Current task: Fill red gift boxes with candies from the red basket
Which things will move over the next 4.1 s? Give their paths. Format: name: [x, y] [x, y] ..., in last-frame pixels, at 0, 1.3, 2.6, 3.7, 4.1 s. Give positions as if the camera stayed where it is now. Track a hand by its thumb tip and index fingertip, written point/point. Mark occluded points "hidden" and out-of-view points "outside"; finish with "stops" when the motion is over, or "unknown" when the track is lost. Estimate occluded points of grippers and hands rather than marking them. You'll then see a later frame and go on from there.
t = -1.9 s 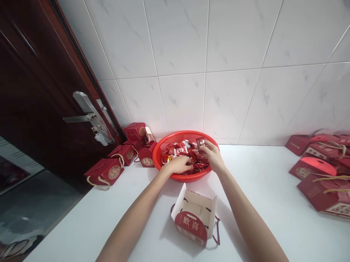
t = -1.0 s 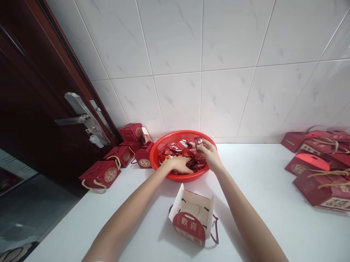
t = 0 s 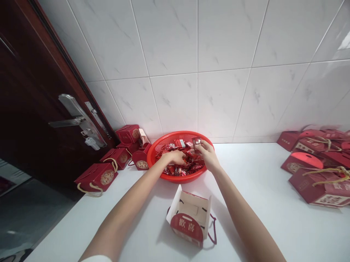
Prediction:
bunch of red and white wrapped candies: [196, 143] [196, 144] [188, 148] [200, 143] [202, 142]
left hand: [185, 166]/[186, 164] [180, 148]/[176, 144] [187, 146]/[185, 140] [178, 156]/[183, 154] [194, 158]/[197, 152]
right hand: [194, 145]/[194, 144] [194, 145]/[194, 145] [189, 149]/[190, 148] [199, 144]/[202, 144] [202, 142]/[205, 143]

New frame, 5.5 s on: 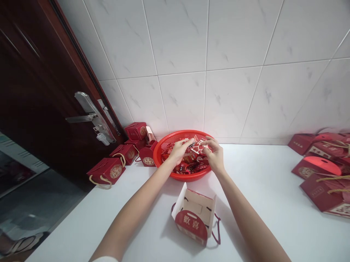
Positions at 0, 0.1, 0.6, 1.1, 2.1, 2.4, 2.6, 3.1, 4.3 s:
left hand: [198, 139]/[195, 142] [199, 143]/[195, 143] [201, 143]/[196, 139] [200, 142]/[198, 139] [191, 143]/[190, 141] [174, 149]/[175, 149] [170, 160]/[176, 156] [176, 156]/[177, 150] [179, 144]/[178, 141]
right hand: [203, 149]/[201, 145] [203, 150]/[199, 145] [200, 142]/[201, 140] [199, 143]/[199, 142] stops

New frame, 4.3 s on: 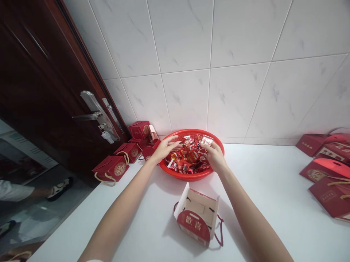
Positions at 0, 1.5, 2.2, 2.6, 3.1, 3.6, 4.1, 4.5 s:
left hand: [181, 143]/[181, 140] [190, 140]/[188, 139] [194, 146]/[189, 137] [195, 144]/[194, 144] [190, 147]/[190, 146] [178, 160]/[182, 155] [180, 151]/[183, 150] [190, 169]/[188, 165]

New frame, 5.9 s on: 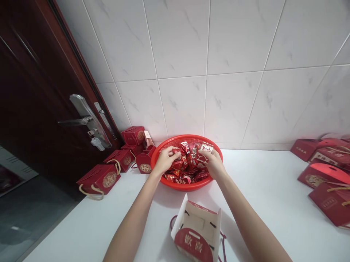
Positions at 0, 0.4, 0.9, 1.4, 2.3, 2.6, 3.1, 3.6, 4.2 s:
left hand: [184, 153]/[179, 152] [183, 157]/[181, 154] [176, 179]/[179, 175] [176, 180]/[182, 169] [179, 154]/[178, 139] [177, 155]/[177, 140] [175, 159]/[176, 161] [178, 167]/[183, 160] [170, 156]/[176, 149]

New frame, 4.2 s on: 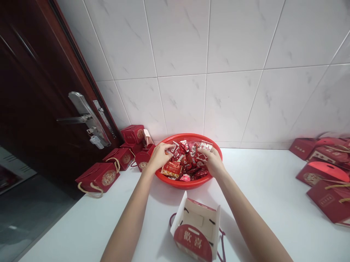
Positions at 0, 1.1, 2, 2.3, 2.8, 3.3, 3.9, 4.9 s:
left hand: [170, 154]/[175, 147] [173, 166]/[184, 156] [171, 173]/[177, 165] [177, 159]/[178, 159] [177, 149]/[176, 148] [180, 152]/[177, 149] [182, 153]/[180, 147] [187, 156]/[184, 141]

